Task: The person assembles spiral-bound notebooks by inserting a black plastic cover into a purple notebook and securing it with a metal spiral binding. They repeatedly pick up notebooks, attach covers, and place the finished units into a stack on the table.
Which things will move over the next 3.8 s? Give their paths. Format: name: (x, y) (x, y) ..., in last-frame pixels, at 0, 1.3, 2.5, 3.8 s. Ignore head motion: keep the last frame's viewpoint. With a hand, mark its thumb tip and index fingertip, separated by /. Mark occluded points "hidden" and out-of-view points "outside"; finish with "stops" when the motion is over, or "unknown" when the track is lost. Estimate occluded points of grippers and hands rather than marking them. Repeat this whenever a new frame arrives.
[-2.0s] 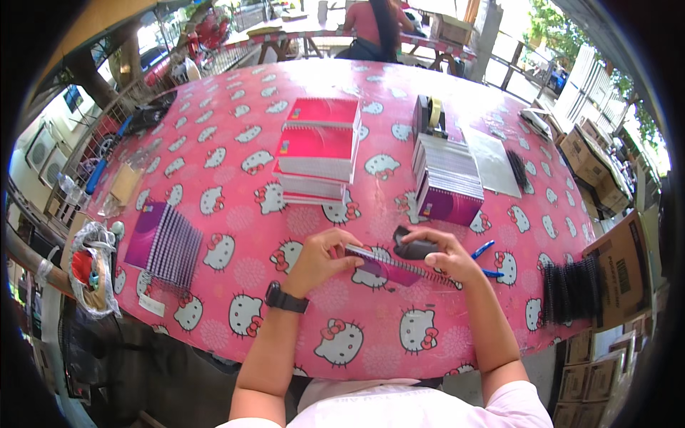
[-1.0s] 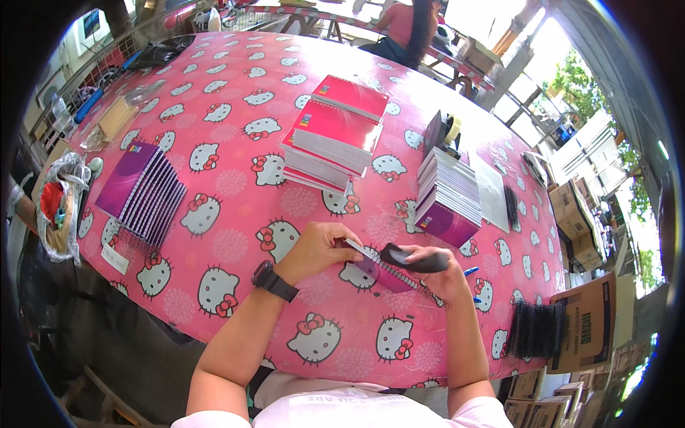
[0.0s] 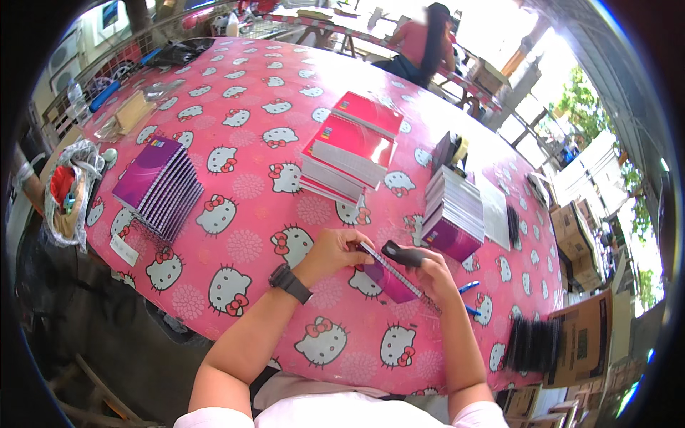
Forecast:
purple pocket notebook: (389, 276) (397, 290) (140, 165) (148, 164)
purple pocket notebook: (452, 241) (452, 241) (440, 232) (381, 291)
black spiral coil: (400, 277) (384, 260) (158, 173) hidden
left hand: (371, 258)/(372, 245) (373, 261)/(373, 252) (122, 179)/(106, 173) (375, 300)/(396, 291)
right hand: (428, 261)/(400, 251) (386, 269)/(392, 253) (450, 230)/(456, 217) (433, 303)/(435, 291)

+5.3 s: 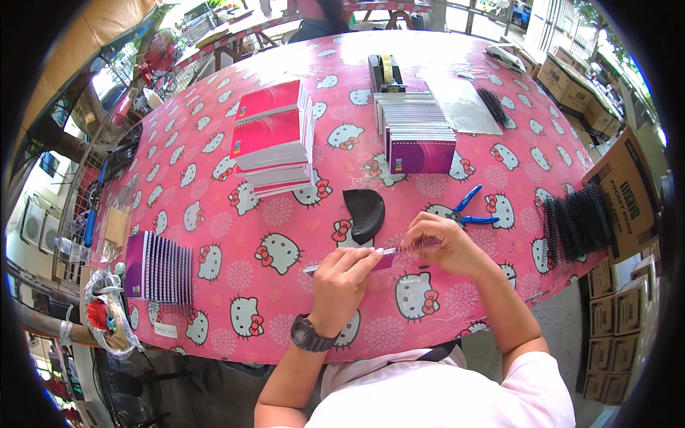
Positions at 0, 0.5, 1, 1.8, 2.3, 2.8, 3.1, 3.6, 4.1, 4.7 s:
black rubber pad: (365, 213) (365, 213) (365, 213) (365, 213) (359, 218) (404, 258) (383, 260) (372, 256) (362, 262) (363, 248)
purple pocket notebook: (351, 262) (350, 262) (350, 259) (346, 267) (346, 269) (342, 271) (336, 265) (339, 268) (334, 262) (350, 270)
black spiral coil: (422, 244) (420, 243) (421, 249) (419, 257) (417, 267) (428, 265) (412, 270) (390, 276) (388, 280) (378, 282)
left hand: (368, 266)/(378, 252) (370, 265)/(381, 254) (368, 262)/(375, 252) (387, 269)/(383, 256) (390, 266)/(383, 261) (368, 276)/(353, 267) (361, 274)/(350, 264) (361, 279)/(339, 246) (318, 273)/(311, 262) (311, 273)/(309, 253)
right hand: (419, 255)/(406, 244) (415, 255)/(403, 243) (415, 258)/(402, 248) (397, 235)/(385, 213) (370, 239)/(352, 209) (423, 259)/(395, 254) (392, 263)/(375, 256) (382, 268)/(372, 252) (374, 263)/(359, 259) (370, 254)/(360, 248)

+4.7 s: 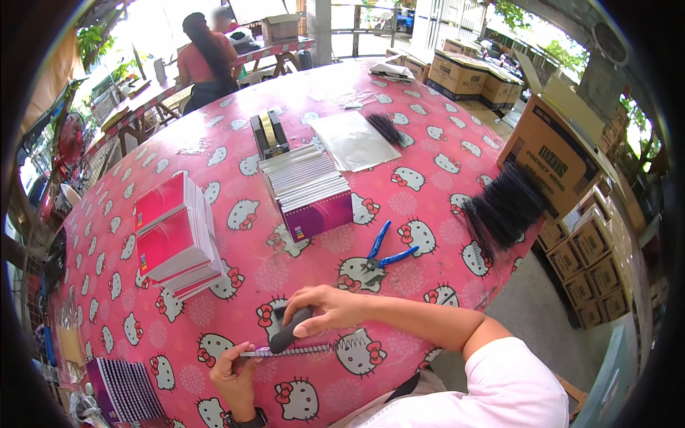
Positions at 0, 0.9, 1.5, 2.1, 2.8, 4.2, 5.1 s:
black rubber pad: (288, 330) (298, 283) stops
purple pocket notebook: (285, 351) (280, 358) (289, 362) (282, 375) (285, 393) (109, 384) (98, 394)
black spiral coil: (319, 348) (330, 319) (323, 327) (315, 335) hidden (123, 381) hidden
left hand: (254, 360)/(244, 343) (275, 362)/(262, 353) (283, 359)/(276, 351) (282, 360)/(276, 351) (280, 354)/(273, 349) (96, 407)/(99, 389) outside
right hand: (296, 335)/(287, 326) (293, 361)/(272, 350) (301, 359)/(278, 352) (291, 359)/(274, 349) (279, 357)/(283, 344) (93, 349)/(97, 347) (330, 198)/(326, 185)

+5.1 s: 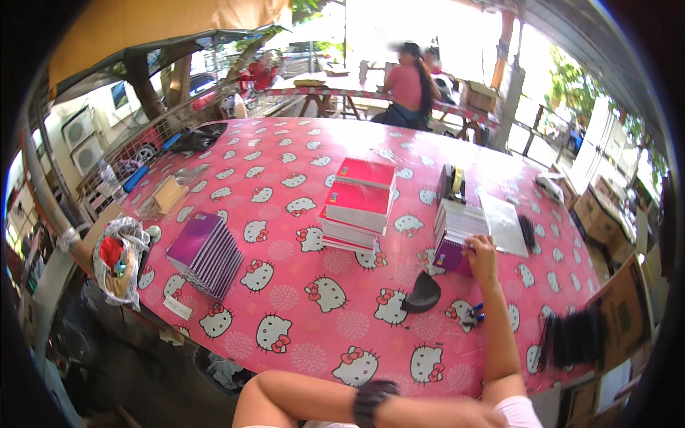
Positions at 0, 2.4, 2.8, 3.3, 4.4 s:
purple pocket notebook: (455, 258) (375, 309) stops
black spiral coil: hidden (482, 309) (439, 309) (438, 310) (429, 315)
left hand: outside (392, 313)/(397, 305) stops
right hand: (465, 253)/(468, 241) (477, 307)/(473, 297) (423, 317)/(425, 306) (425, 317)/(425, 307) (423, 316)/(422, 302)

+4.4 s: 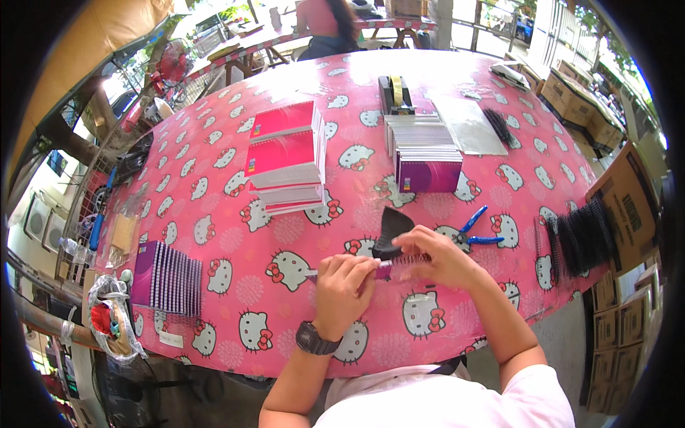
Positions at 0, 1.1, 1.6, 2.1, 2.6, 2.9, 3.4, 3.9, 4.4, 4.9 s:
black rubber pad: (393, 230) (393, 230) (393, 230) (395, 233) (397, 276) (388, 271) (378, 267) (384, 265) (376, 264) (386, 237)
purple pocket notebook: (349, 271) (346, 277) (347, 279) (349, 280) (346, 284) (345, 282) (347, 284) (351, 275) (352, 273) (369, 278)
black spiral coil: (413, 259) (411, 270) (409, 270) (424, 280) (423, 291) (415, 281) (400, 285) (405, 278) (393, 278) (375, 275)
left hand: (372, 272)/(376, 261) (385, 279)/(379, 267) (383, 280)/(377, 271) (393, 286)/(380, 276) (371, 291)/(359, 282) (368, 288)/(357, 273) (370, 288)/(355, 256) (332, 276)/(326, 264) (330, 271)/(328, 254) (336, 270)/(334, 254)
right hand: (407, 262)/(400, 247) (400, 281)/(396, 267) (398, 278)/(395, 266) (398, 255)/(393, 214) (407, 284)/(384, 269) (401, 276)/(381, 265) (386, 276)/(374, 263) (387, 274)/(372, 257) (385, 268)/(374, 250) (376, 263)/(378, 218)

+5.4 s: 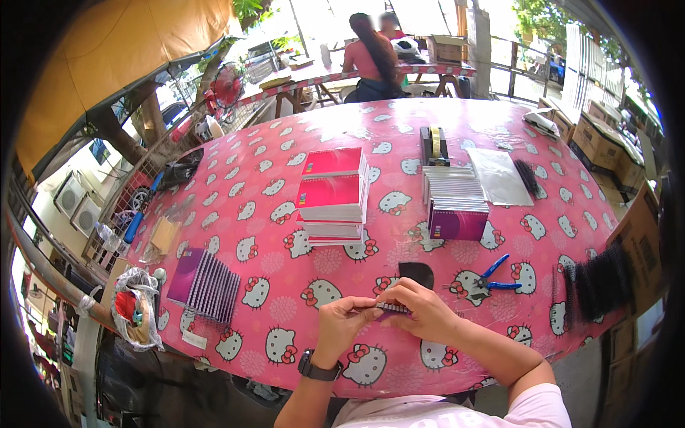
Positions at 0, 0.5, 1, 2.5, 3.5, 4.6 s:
purple pocket notebook: (394, 311) (390, 313) (380, 327) (185, 271) stops
purple pocket notebook: (458, 226) (458, 226) (458, 226) (430, 273) (422, 313) (401, 317)
black spiral coil: (395, 307) (380, 296) hidden hidden hidden hidden
left hand: (375, 311)/(374, 301) (373, 302)/(372, 294) (361, 305)/(355, 291) (238, 274)/(228, 261) (407, 318)/(425, 301) (390, 323)/(409, 307)
right hand: (388, 314)/(383, 299) (383, 307)/(379, 291) (361, 309)/(366, 292) (436, 270)/(439, 256) (546, 262)/(547, 259) (445, 304)/(438, 302)

